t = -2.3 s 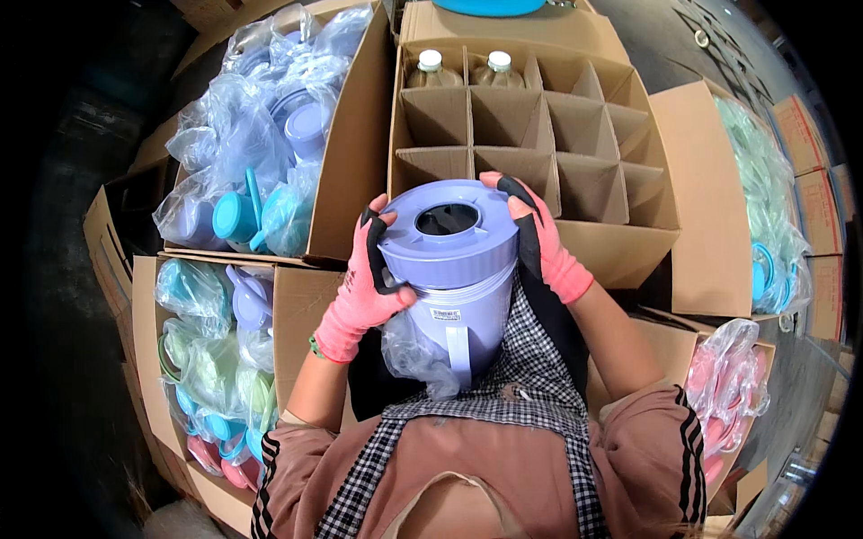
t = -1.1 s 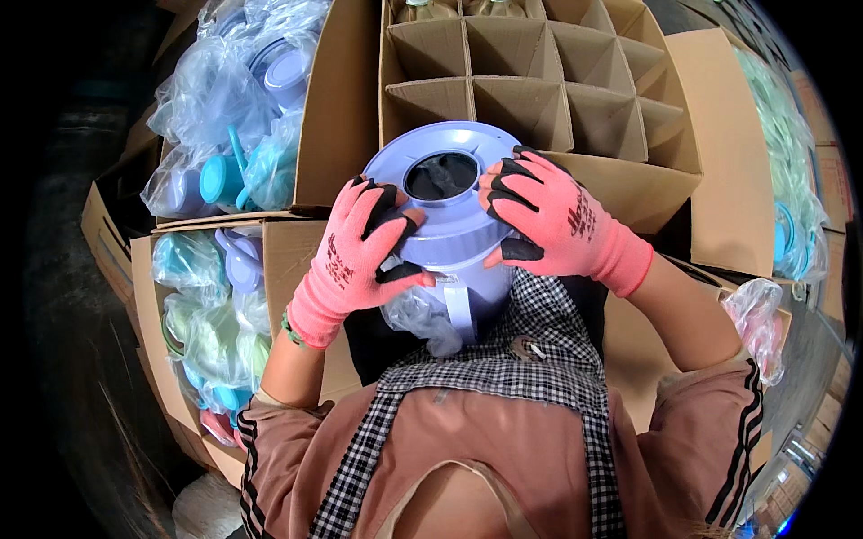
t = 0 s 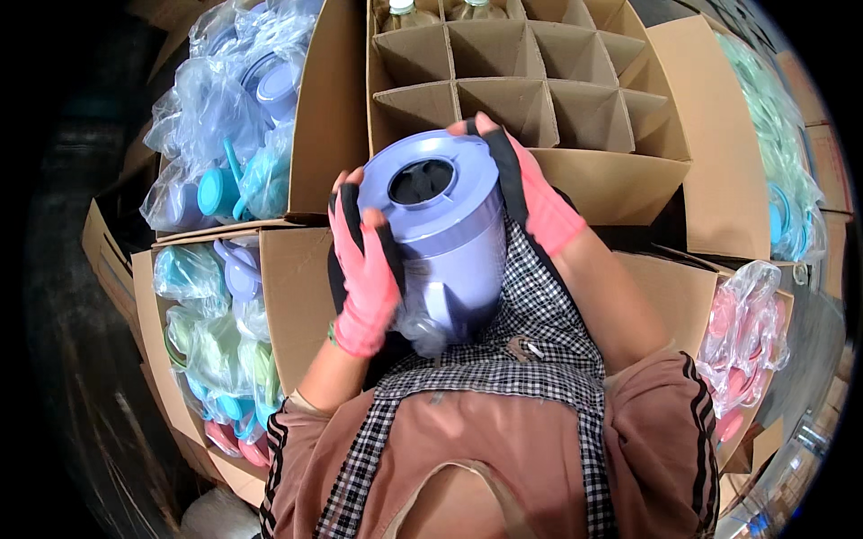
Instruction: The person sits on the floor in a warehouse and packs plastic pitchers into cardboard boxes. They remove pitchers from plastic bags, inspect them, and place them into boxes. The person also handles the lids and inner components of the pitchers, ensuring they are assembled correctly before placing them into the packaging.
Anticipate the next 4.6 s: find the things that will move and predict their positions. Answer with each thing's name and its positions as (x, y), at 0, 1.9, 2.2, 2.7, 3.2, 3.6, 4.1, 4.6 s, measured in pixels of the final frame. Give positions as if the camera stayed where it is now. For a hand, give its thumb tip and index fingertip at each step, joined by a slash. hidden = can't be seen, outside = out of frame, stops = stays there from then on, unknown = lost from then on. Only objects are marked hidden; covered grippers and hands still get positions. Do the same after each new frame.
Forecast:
purple plastic pitcher: (450, 269) (446, 285) (432, 276) (445, 271) (443, 280) (441, 271) (454, 264) (471, 260)
purple round base lid: (427, 189) (422, 195) (412, 195) (432, 193) (459, 208) (447, 199) (467, 197) (542, 103)
clear plastic bag: (421, 329) (421, 329) (421, 329) (421, 329) (421, 329) (421, 329) (421, 329) (120, 288)
left hand: (367, 208)/(358, 174) (418, 272)/(397, 224) (432, 276)/(374, 199) (382, 199)/(374, 157) (414, 187)/(430, 162) (404, 182)/(424, 166) (415, 189)/(421, 171) (156, 347)/(156, 335)
right hand: (488, 113)/(457, 127) (478, 260)/(457, 198) (498, 95)/(476, 105) (480, 155)/(472, 151) (467, 212)/(470, 193) (443, 181)/(464, 187) (484, 292)/(476, 291) (543, 301)/(540, 289)

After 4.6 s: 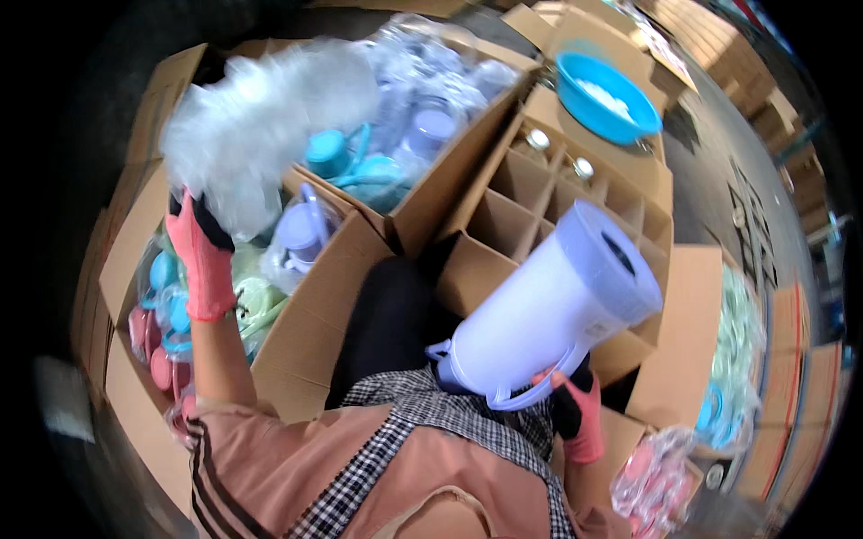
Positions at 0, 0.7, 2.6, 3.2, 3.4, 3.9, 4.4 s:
purple plastic pitcher: (533, 321) (491, 325) (491, 325) (491, 325) (491, 325) (529, 298) (496, 267)
purple round base lid: (611, 261) hidden (525, 256) (525, 256) (525, 256) (578, 210) (516, 163)
clear plastic bag: (256, 121) (548, 215) (530, 148) (555, 245) (549, 290) (589, 216) (521, 189)
left hand: (212, 196)/(219, 188) (413, 293)/(436, 278) (423, 144)/(432, 127) (430, 297)/(450, 285) (455, 291)/(460, 276) (458, 256)/(468, 244) (435, 202)/(477, 220)
right hand: (549, 373)/(542, 370) (594, 280)/(603, 252) (595, 259)/(588, 235) (549, 365)/(548, 344) (490, 400)/(496, 392) (571, 356)/(578, 337) (538, 337)/(579, 312)

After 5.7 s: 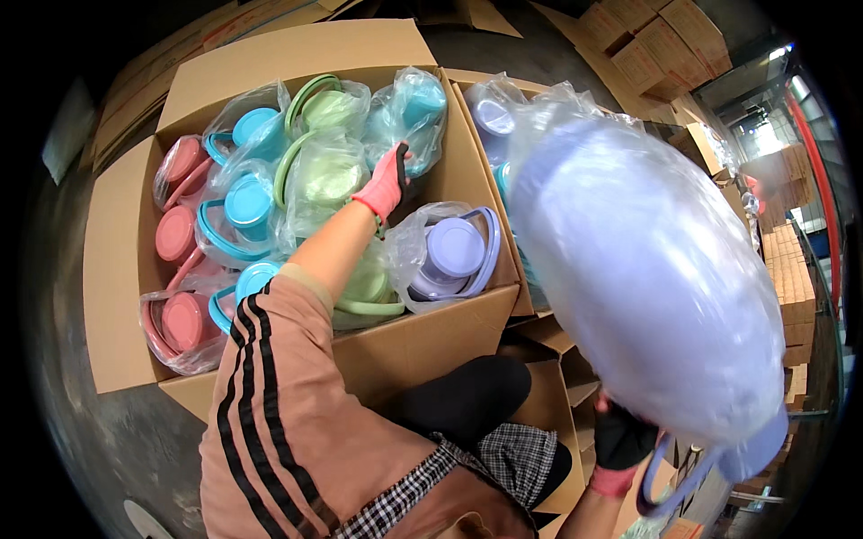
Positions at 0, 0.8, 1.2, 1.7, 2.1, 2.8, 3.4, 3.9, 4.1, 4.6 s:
purple plastic pitcher: (654, 290) (452, 168) (434, 177) stops
clear plastic bag: (641, 263) (408, 167) (441, 171) stops
light blue plastic pitcher: (411, 119) (411, 119) (411, 119) (405, 97) (378, 98) (695, 471) (574, 441) (552, 420) (577, 449) (544, 433)
clear plastic bag: (406, 121) (406, 121) (406, 121) (402, 88) (381, 98) (714, 461) (599, 420) (524, 441) (556, 476) (511, 489)
left hand: (403, 143)/(408, 153) (401, 120)/(412, 136) (411, 126)/(413, 126) (425, 127)/(424, 103) (401, 135)/(386, 106) (759, 479)/(782, 485) (523, 494)/(593, 456) (498, 387)/(504, 332) (505, 458)/(538, 412) (451, 447)/(484, 416)
right hand: (666, 408)/(652, 371) (429, 211)/(417, 213) (391, 226)/(381, 243) (524, 411)/(529, 401) (525, 447)/(535, 438) (592, 471)/(652, 446) (514, 485)/(570, 452) (479, 491)/(523, 468) (587, 511)/(597, 490) (573, 525)/(600, 505)

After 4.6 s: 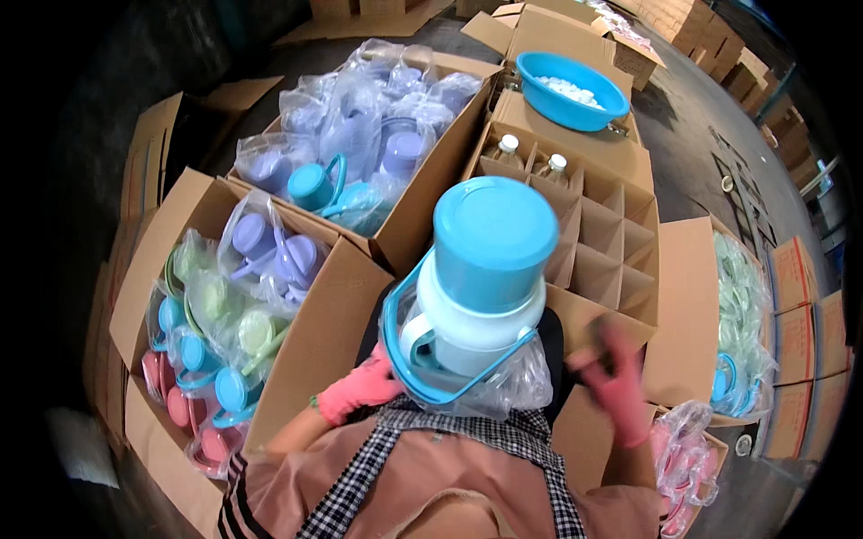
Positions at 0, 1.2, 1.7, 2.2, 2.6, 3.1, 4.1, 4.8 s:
light blue plastic pitcher: (479, 307) (526, 304) (525, 296) (527, 292) (567, 257) (506, 298) (469, 336) (487, 325)
teal round base lid: hidden (417, 290) (405, 294) (408, 284) (502, 157) (548, 209) (497, 254) (510, 167)
clear plastic bag: (496, 377) (507, 279) (505, 292) (484, 305) (460, 309) (455, 369) hidden hidden
left hand: (412, 382)/(414, 338) (507, 354)/(511, 332) (480, 357)/(489, 324) (415, 333)/(426, 315) (397, 353)/(406, 335) (403, 344)/(404, 318) (460, 240)/(460, 214) (491, 194)/(482, 182)
right hand: (569, 365)/(590, 322) (522, 414)/(505, 359) (539, 374)/(543, 364) (539, 346)/(527, 324) (649, 267)/(664, 263) (504, 369)/(509, 364) (530, 268)/(541, 248) (512, 187)/(532, 173)

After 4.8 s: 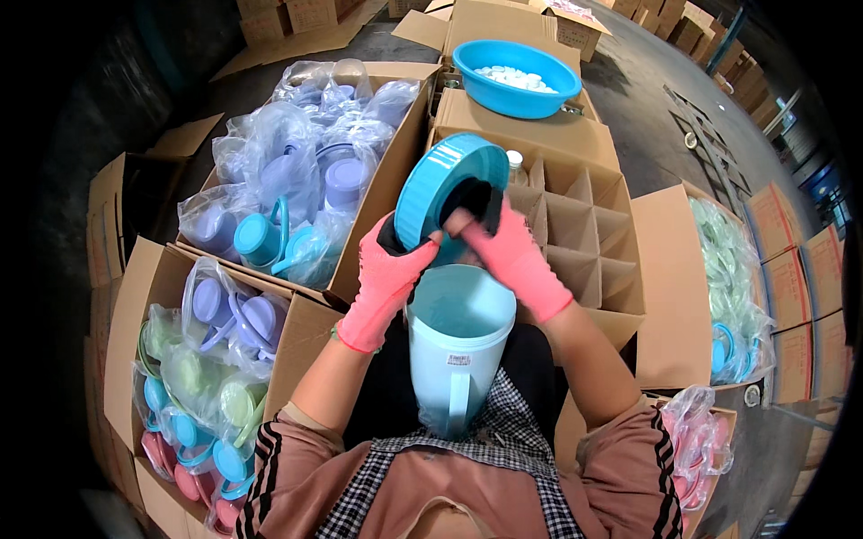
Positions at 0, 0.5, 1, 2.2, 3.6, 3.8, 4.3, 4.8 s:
light blue plastic pitcher: (458, 350) (458, 350) (458, 350) (458, 350) (451, 367) (448, 373) (450, 378) (451, 382)
teal round base lid: (452, 195) (419, 203) (438, 210) (289, 242) (458, 285) (456, 290) (459, 297) (457, 300)
silver glass vacuum liner: (516, 172) (516, 172) (512, 184) (417, 168) hidden hidden hidden hidden
left hand: (434, 234)/(423, 219) (404, 222)/(405, 215) (420, 228)/(419, 221) (371, 202)/(370, 199) (412, 288)/(417, 258) (420, 315)/(415, 267) (422, 360)/(423, 301) (430, 363)/(430, 308)
right hand: (457, 221)/(479, 194) (517, 168)/(513, 184) (501, 179)/(515, 162) (498, 281)/(509, 227) (509, 262)/(493, 256) (506, 274)/(492, 260) (495, 359)/(501, 305) (486, 365)/(484, 315)

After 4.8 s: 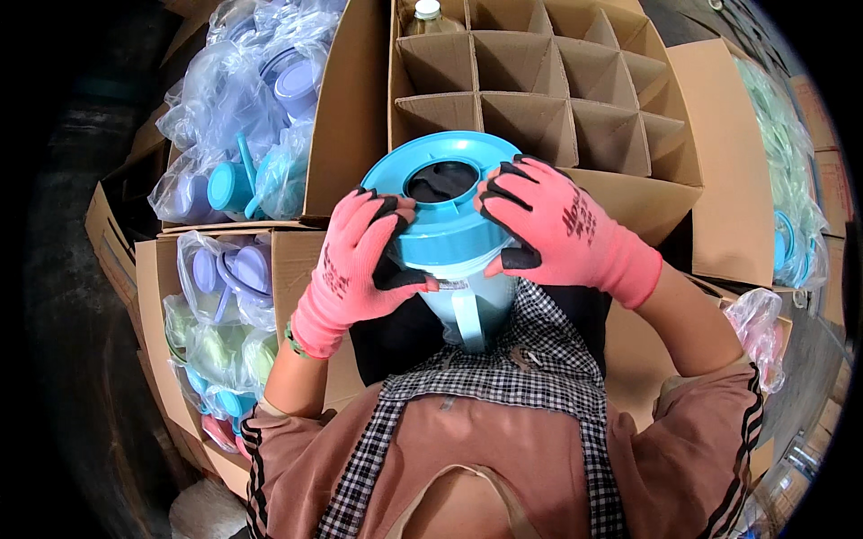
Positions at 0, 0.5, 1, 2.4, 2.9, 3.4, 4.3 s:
teal round base lid: (442, 191) (434, 176) (438, 198) (437, 190) (437, 212) (439, 212) (433, 206)
left hand: (427, 281)/(403, 214) (350, 177)/(375, 134) (357, 223)/(380, 176) (346, 188)/(376, 178) (344, 229)/(381, 193) (400, 288)/(382, 220) (358, 197)/(369, 169)
right hand: (501, 274)/(484, 206) (504, 124)/(482, 116) (508, 177)/(498, 128) (501, 119)/(468, 133) (492, 190)/(493, 140) (496, 288)/(489, 232) (491, 194)/(490, 162)

